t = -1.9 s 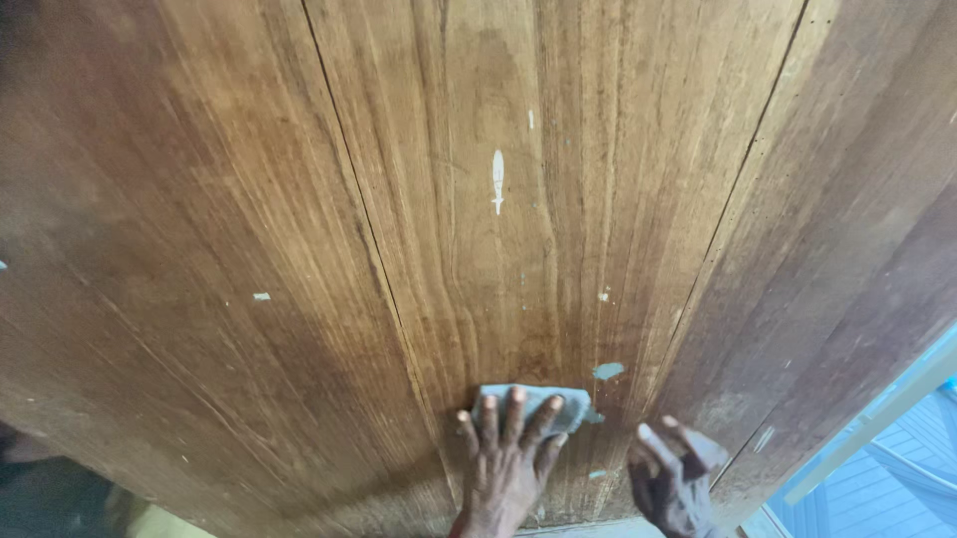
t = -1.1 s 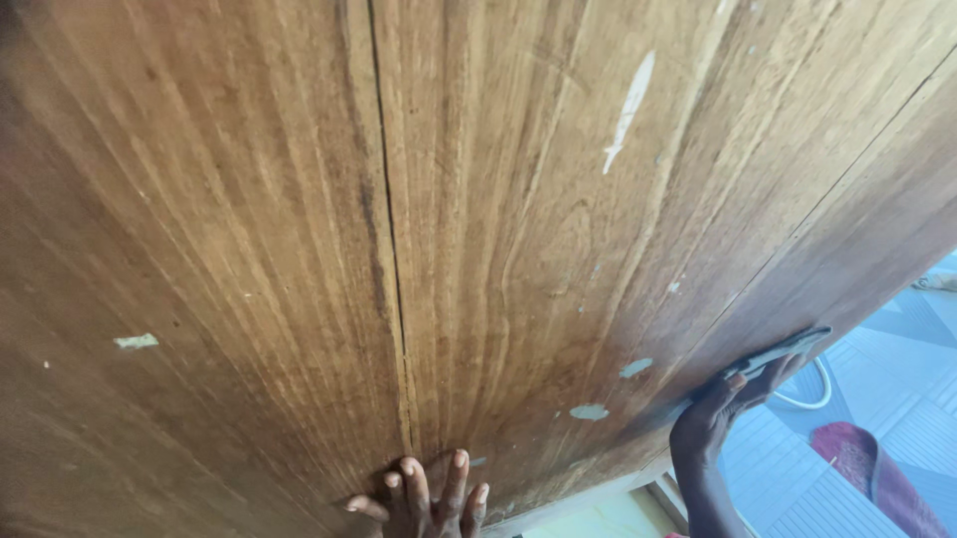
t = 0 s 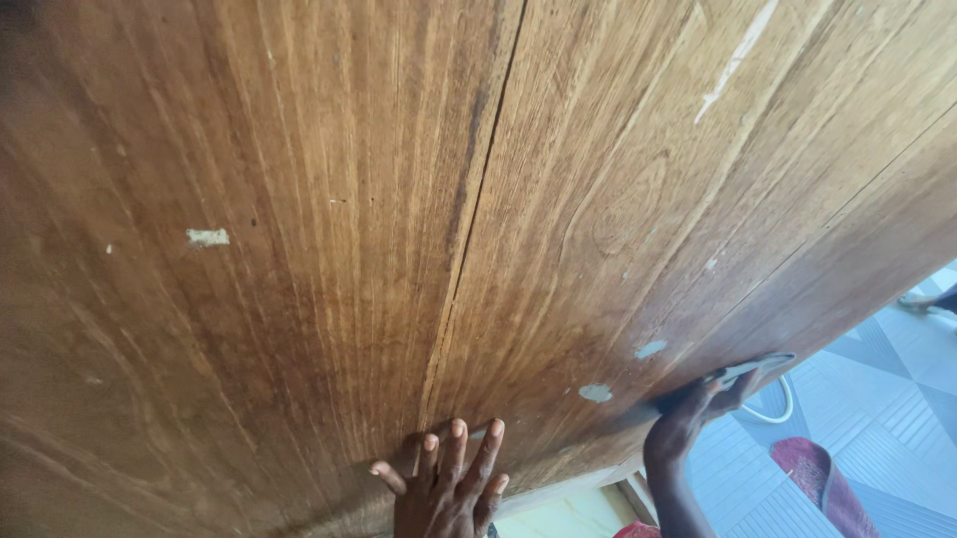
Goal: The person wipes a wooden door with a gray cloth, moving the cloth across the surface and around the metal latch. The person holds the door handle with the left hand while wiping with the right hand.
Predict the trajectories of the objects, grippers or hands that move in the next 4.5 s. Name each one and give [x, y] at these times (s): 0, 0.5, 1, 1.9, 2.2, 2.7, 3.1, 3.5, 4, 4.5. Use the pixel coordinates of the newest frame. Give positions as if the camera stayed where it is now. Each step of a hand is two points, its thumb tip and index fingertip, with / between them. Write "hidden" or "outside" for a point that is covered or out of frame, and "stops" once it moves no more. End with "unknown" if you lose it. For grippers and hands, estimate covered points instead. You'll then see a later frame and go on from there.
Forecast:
gray cloth: [745, 369] [561, 402] [513, 432] [462, 464] [497, 344] [343, 362] [480, 401] [620, 274] [550, 428] [639, 363]
left hand: [507, 475]/[498, 428] [503, 491]/[486, 428] [482, 486]/[461, 421] [437, 499]/[395, 438] [430, 502]/[387, 440] [402, 527]/[353, 470] [448, 509]/[422, 438] [472, 495]/[456, 426] [482, 480]/[468, 421] [471, 481]/[456, 423]
right hand: [712, 384]/[755, 369] [525, 461]/[524, 424] [485, 498]/[492, 458] [416, 529]/[409, 481] [445, 416]/[456, 366] [367, 428]/[280, 417] [488, 455]/[475, 425] [542, 334]/[572, 283] [510, 473]/[526, 435] [567, 402]/[621, 355]

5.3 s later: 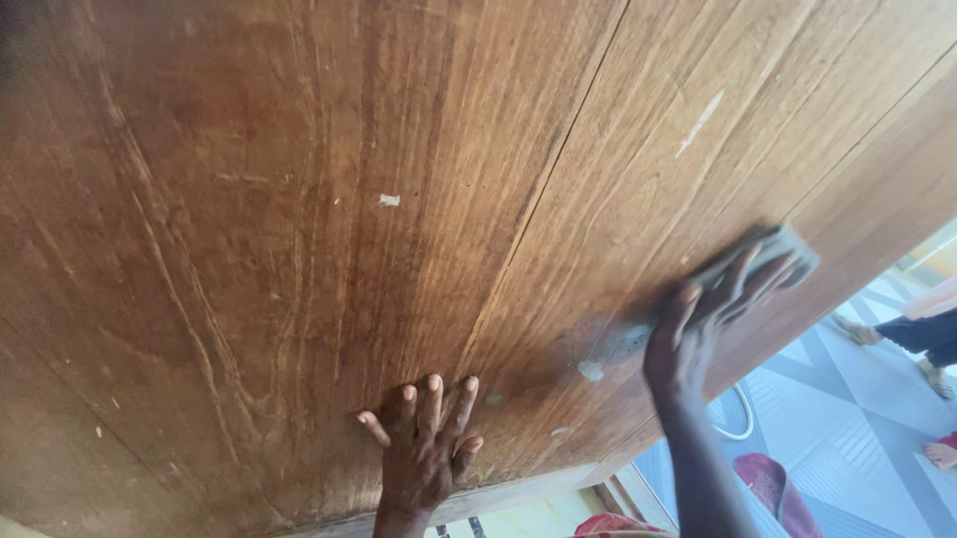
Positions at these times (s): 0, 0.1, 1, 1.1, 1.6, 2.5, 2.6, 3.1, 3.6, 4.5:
gray cloth: [751, 269] [653, 366] [890, 261] [807, 319] [654, 426] [498, 442] [487, 454] [706, 367] [530, 401] [474, 407]
left hand: [480, 438]/[472, 386] [483, 438]/[474, 386] [482, 440]/[471, 385] [481, 439]/[470, 386] [485, 434]/[471, 386] [489, 431]/[472, 379] [494, 431]/[477, 379] [506, 449]/[497, 396] [530, 492]/[535, 439] [506, 444]/[499, 407]
right hand: [693, 290]/[752, 251] [610, 376]/[661, 355] [865, 264]/[920, 243] [816, 307]/[854, 297] [692, 402]/[652, 385] [469, 498]/[468, 455] [452, 515]/[452, 473] [673, 382]/[715, 362] [528, 474]/[551, 434] [574, 404]/[602, 375]

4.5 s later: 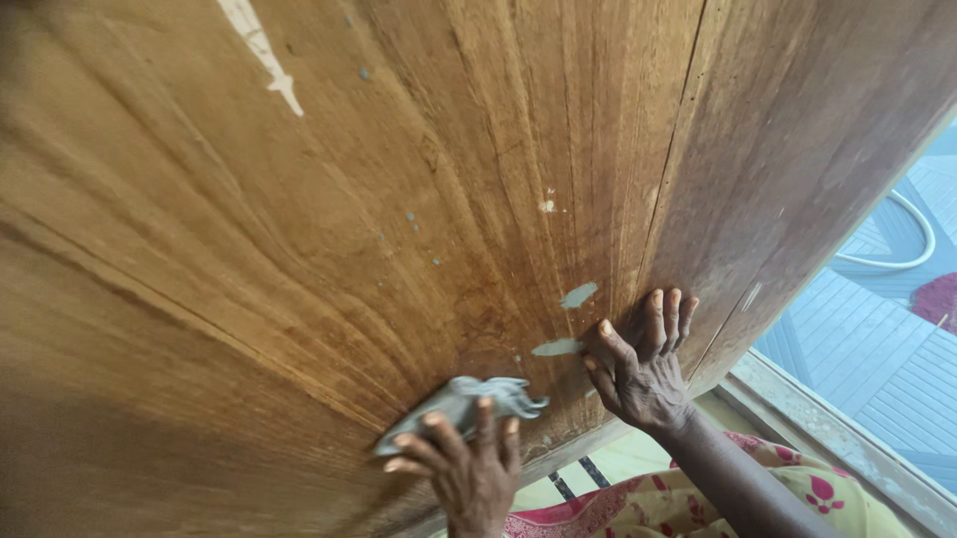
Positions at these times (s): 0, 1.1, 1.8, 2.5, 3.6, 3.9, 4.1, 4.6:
gray cloth: [461, 411] [549, 468] [528, 470] [541, 463] [496, 442] [540, 483] [544, 526] [487, 424]
left hand: [519, 430]/[479, 409] [511, 486]/[539, 437] [538, 530]/[519, 433] [555, 493]/[537, 455] [446, 478]/[419, 435] [493, 508]/[484, 491] [500, 517]/[488, 495] [420, 449]/[405, 424]
right hand: [587, 358]/[600, 322] outside/[578, 438] outside/[542, 469] [609, 489]/[580, 471] [584, 411]/[566, 400] [575, 469]/[552, 423] outside/[540, 428] [554, 406]/[553, 380]

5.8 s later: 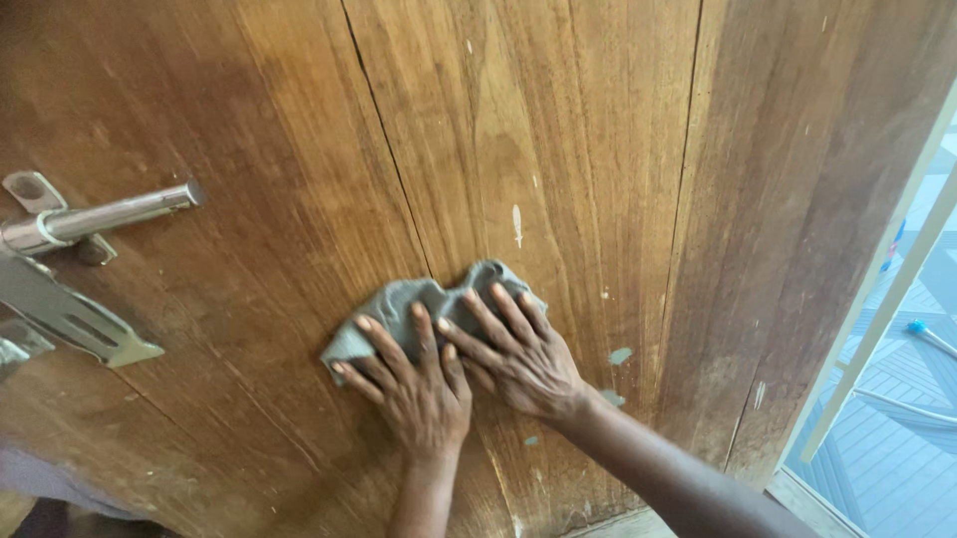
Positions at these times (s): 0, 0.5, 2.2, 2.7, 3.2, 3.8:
gray cloth: [434, 318] [625, 383] [901, 181] [797, 350] [533, 437] [799, 141]
left hand: [453, 347]/[417, 307] [565, 462]/[539, 415] unknown
right hand: [464, 362]/[446, 322] [617, 412]/[646, 362] [860, 199]/[912, 187] [738, 376]/[741, 378] [544, 463]/[515, 433] [762, 175]/[775, 138]

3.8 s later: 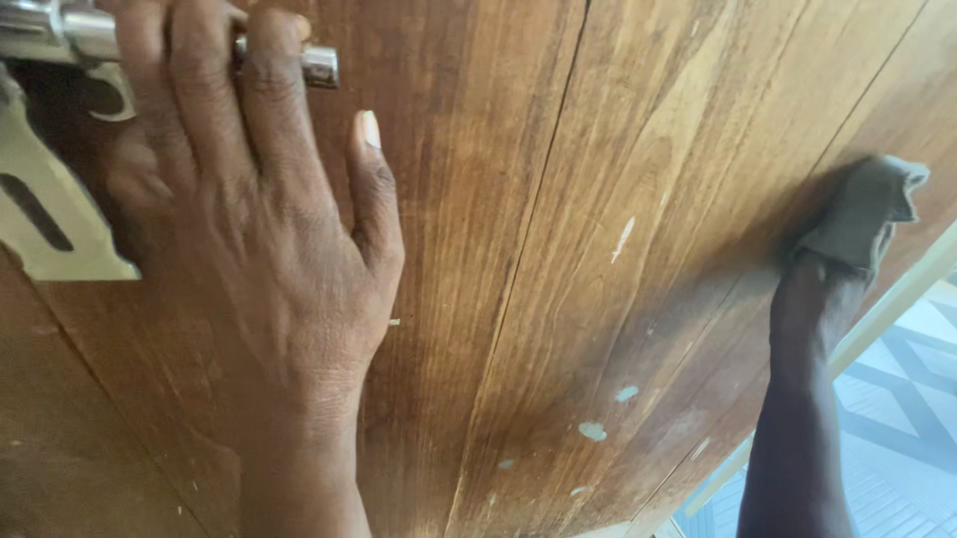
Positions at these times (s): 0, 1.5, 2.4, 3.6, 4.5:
gray cloth: [864, 214] [471, 292] [496, 84] outside [680, 389]
left hand: [354, 157]/[283, 42] [322, 155]/[202, 30] [321, 125]/[222, 9] [335, 210]/[279, 136] [330, 178]/[208, 79]
right hand: [824, 235]/[838, 206] [429, 376]/[418, 327] [440, 207]/[431, 120] outside [648, 392]/[709, 378]

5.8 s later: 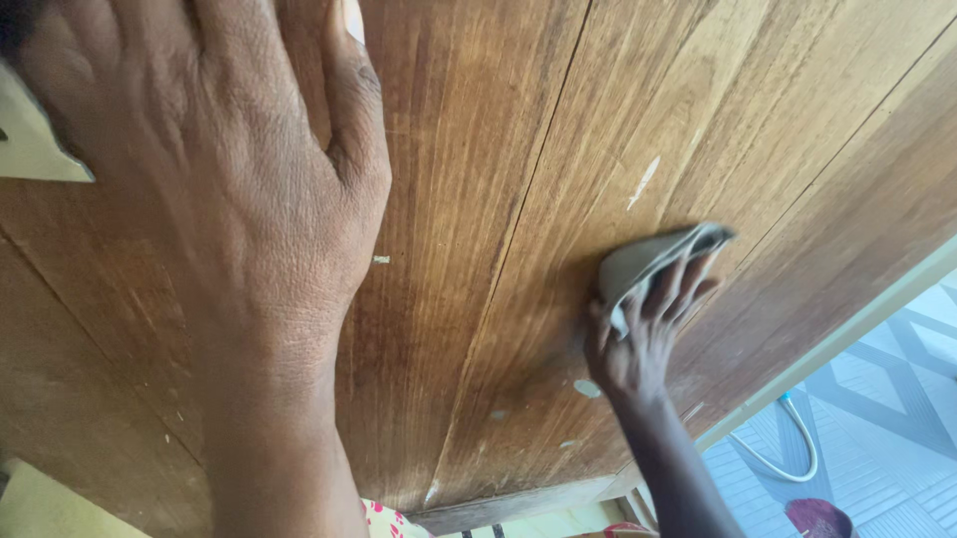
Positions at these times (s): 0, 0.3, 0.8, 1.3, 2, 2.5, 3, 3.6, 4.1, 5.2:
gray cloth: [658, 266] [688, 187] [499, 428] [577, 277] [439, 342] [432, 447] [561, 133] [444, 365] [496, 379] [553, 438]
left hand: [317, 74]/outside [326, 78]/outside [350, 69]/outside [339, 60]/outside [339, 69]/outside [369, 73]/outside [372, 57]/outside [444, 169]/[389, 51] [515, 434]/[513, 381] [558, 462]/[591, 441]
right hand: [593, 313]/[633, 272] [606, 243]/[660, 187] [491, 459]/[483, 437] [532, 327]/[536, 286] [431, 391]/[410, 358] [440, 473]/[413, 452] [475, 219]/[491, 147] [438, 410]/[422, 374] [507, 434]/[517, 405] [697, 403]/[750, 399]

